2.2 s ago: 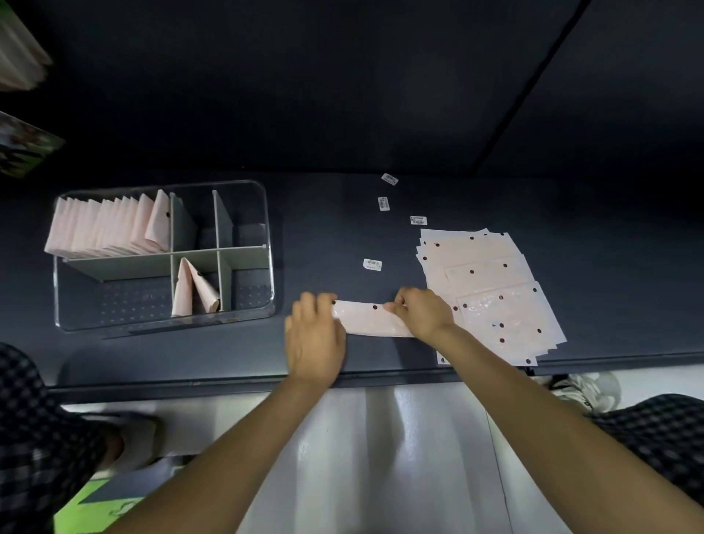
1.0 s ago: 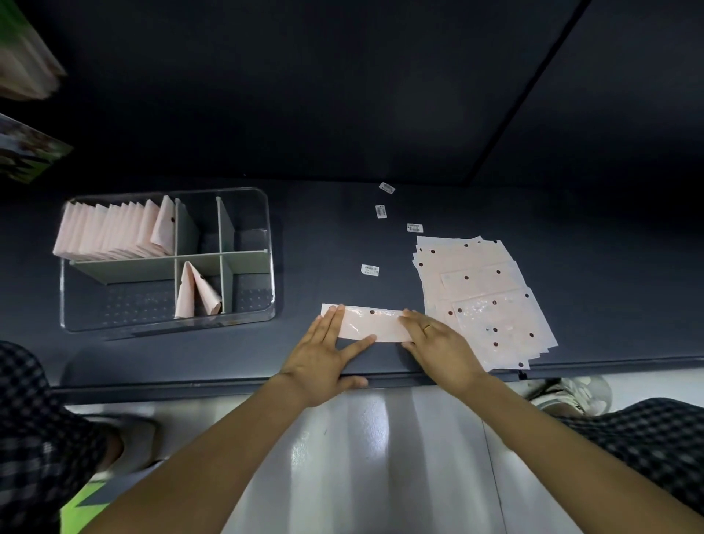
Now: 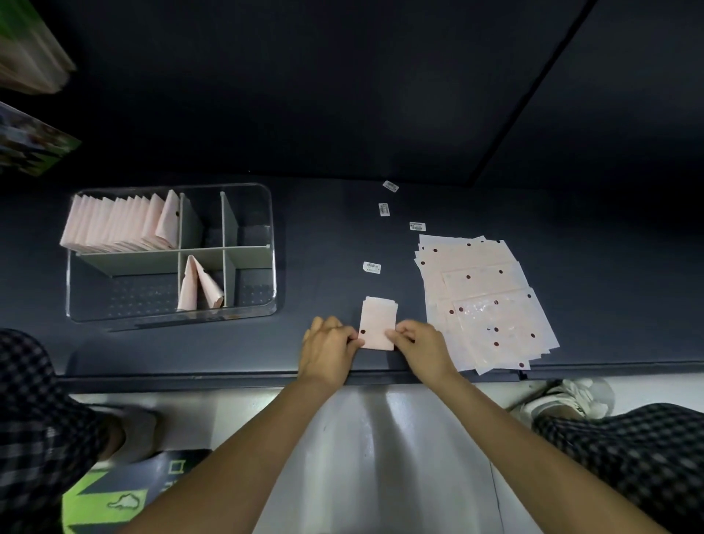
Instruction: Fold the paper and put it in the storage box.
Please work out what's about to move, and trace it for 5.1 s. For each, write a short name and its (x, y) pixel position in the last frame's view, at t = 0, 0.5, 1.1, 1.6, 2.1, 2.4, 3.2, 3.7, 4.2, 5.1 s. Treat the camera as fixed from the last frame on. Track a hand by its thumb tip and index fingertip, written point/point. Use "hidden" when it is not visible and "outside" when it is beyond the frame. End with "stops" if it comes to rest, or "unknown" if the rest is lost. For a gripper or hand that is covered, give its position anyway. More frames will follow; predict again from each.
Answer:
pink dotted paper sheet: (377, 324) (379, 322) (379, 328) (378, 324) (361, 330) (306, 320) (219, 271) (202, 277) (211, 282) (211, 282)
left hand: (360, 332)/(356, 338) (381, 357)/(377, 323) (391, 401)/(396, 343) (391, 385)/(392, 343) (352, 340)/(350, 335) (285, 313)/(291, 309) (187, 283)/(187, 286) (180, 286)/(195, 275) (272, 301)/(269, 299) (332, 364)/(345, 336)
right hand: (386, 331)/(392, 341) (389, 326)/(394, 336) (367, 316)/(359, 310) (382, 306)/(387, 298) (377, 324)/(382, 321) (315, 323)/(311, 320) (219, 267)/(223, 274) (203, 289)/(204, 295) (426, 319)/(442, 294) (460, 321)/(456, 321)

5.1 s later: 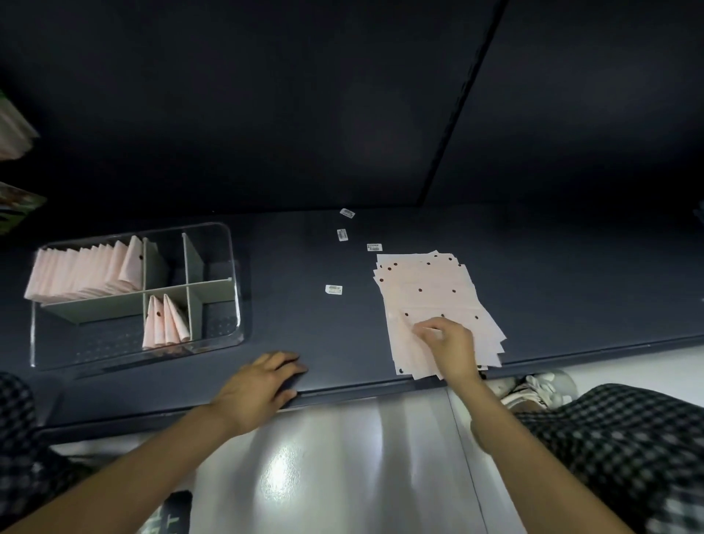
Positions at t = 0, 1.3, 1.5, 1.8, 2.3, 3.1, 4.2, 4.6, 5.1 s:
pink dotted paper sheet: (431, 316) (331, 353) (330, 356) (326, 357) (330, 356) (331, 337) (329, 340) (317, 342) (324, 344)
left hand: (299, 385)/(311, 357) (319, 389)/(320, 352) (322, 422)/(316, 367) (310, 426)/(317, 372) (299, 407)/(295, 383) (302, 346)/(291, 327) (336, 386)/(336, 340) (326, 393)/(320, 370) (311, 364)/(308, 367)
right hand: (417, 330)/(413, 330) (363, 350)/(384, 357) (361, 350)/(384, 356) (348, 359)/(358, 323) (383, 389)/(369, 361) (363, 325)/(381, 332) (378, 358)/(371, 342) (343, 367)/(349, 373) (334, 364)/(335, 362)

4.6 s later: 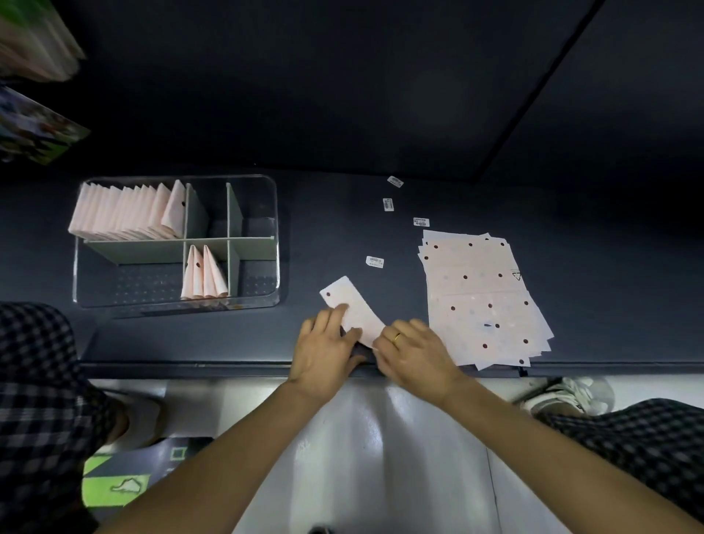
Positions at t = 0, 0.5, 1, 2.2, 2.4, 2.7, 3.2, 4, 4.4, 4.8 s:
pink dotted paper sheet: (355, 315) (361, 318) (362, 315) (364, 313) (363, 318) (358, 338) (314, 324) (224, 258) (215, 263) (212, 270)
left hand: (358, 368)/(354, 344) (346, 336)/(342, 339) (344, 320)/(337, 313) (373, 387)/(375, 326) (370, 357)/(367, 329) (344, 339)/(336, 319) (301, 308)/(305, 303) (220, 269)/(200, 274) (200, 270)/(192, 275) (193, 271)/(191, 271)
right hand: (381, 345)/(387, 352) (370, 340)/(370, 337) (372, 314)/(373, 328) (366, 291)/(362, 281) (377, 298)/(378, 298) (386, 323)/(385, 325) (325, 319)/(325, 320) (232, 259)/(231, 267) (218, 265)/(222, 271) (210, 264)/(224, 276)

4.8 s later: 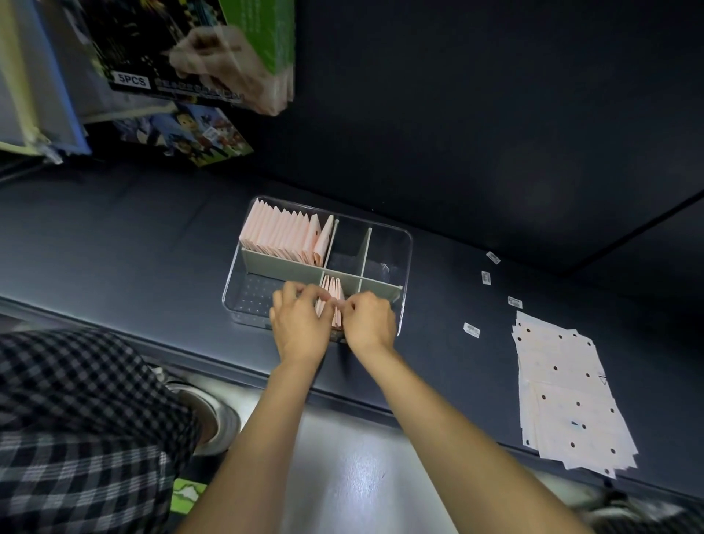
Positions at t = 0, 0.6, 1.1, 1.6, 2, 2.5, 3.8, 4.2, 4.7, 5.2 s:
pink dotted paper sheet: hidden (572, 390) (577, 399) (505, 396) (488, 405) (468, 396) (471, 397) (467, 395) (472, 384) (469, 375)
left hand: (329, 300)/(325, 299) (435, 353)/(433, 350) (436, 415)/(439, 394) (459, 449)/(477, 403) (417, 411)/(434, 410) (419, 391)/(411, 381) (439, 458)/(445, 417) (424, 432)/(429, 410) (430, 398)/(427, 385) (423, 361)/(410, 347)
right hand: (344, 297)/(348, 310) (511, 385)/(521, 372) (568, 431)/(564, 431) (479, 421)/(475, 424) (550, 378)/(502, 387) (496, 403)/(492, 406) (506, 450)/(492, 437) (487, 445)/(497, 437) (501, 409)/(494, 407) (491, 373)/(516, 392)

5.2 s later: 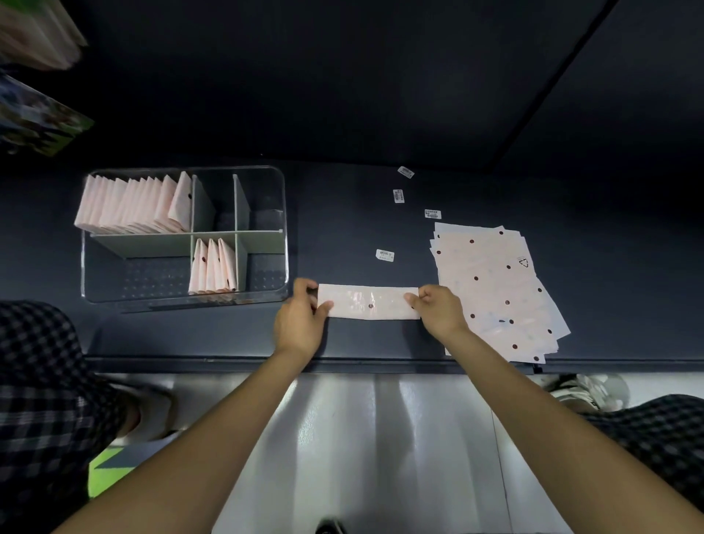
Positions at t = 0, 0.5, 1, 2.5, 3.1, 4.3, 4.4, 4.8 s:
pink dotted paper sheet: (368, 303) (368, 302) (367, 303) (372, 308) (370, 304) (366, 324) (363, 333) (360, 346)
left hand: (329, 301)/(315, 290) (376, 346)/(373, 298) (376, 352)/(378, 306) (358, 324)/(360, 320) (362, 331)/(359, 307) (354, 343)/(346, 319) (349, 338)/(334, 315) (340, 346)/(331, 330)
right hand: (408, 294)/(428, 306) (407, 292)/(421, 306) (365, 331)/(368, 293) (382, 332)/(380, 316) (376, 304)/(383, 314) (379, 311)/(386, 308) (381, 321)/(388, 320) (376, 338)/(385, 336)

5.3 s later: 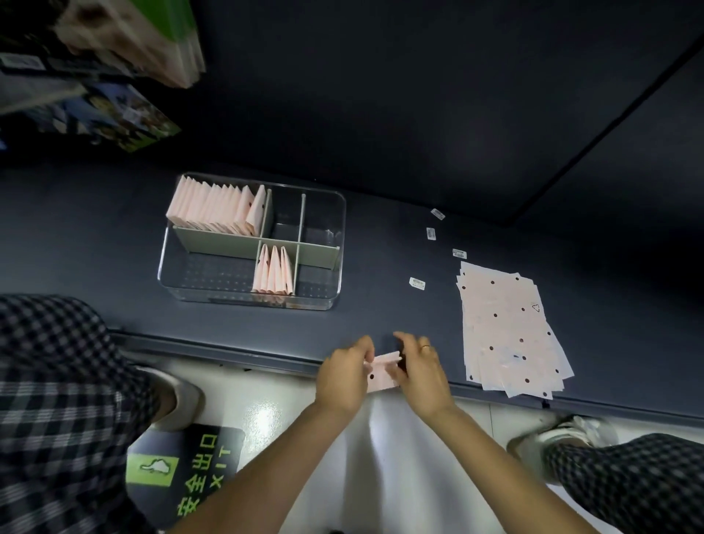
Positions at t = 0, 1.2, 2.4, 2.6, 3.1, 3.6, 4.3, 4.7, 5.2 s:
pink dotted paper sheet: (383, 372) (310, 264) (288, 269) stops
pink dotted paper sheet: hidden hidden (503, 325) (503, 325) (511, 331) (453, 336) (432, 345) stops
left hand: (361, 362)/(368, 356) (277, 276)/(271, 277) (320, 272)/(313, 278) (381, 318)/(377, 318) (388, 352)/(391, 330) (407, 367)/(425, 323) (383, 334)/(369, 352) (408, 394)/(410, 370) (393, 392)/(402, 377)
right hand: (392, 363)/(395, 333) (316, 256)/(313, 265) (363, 276)/(368, 279) (460, 331)/(476, 317) (512, 358)/(506, 358) (431, 348)/(426, 351) (457, 384)/(446, 346) (450, 344)/(476, 355) (416, 379)/(420, 352)

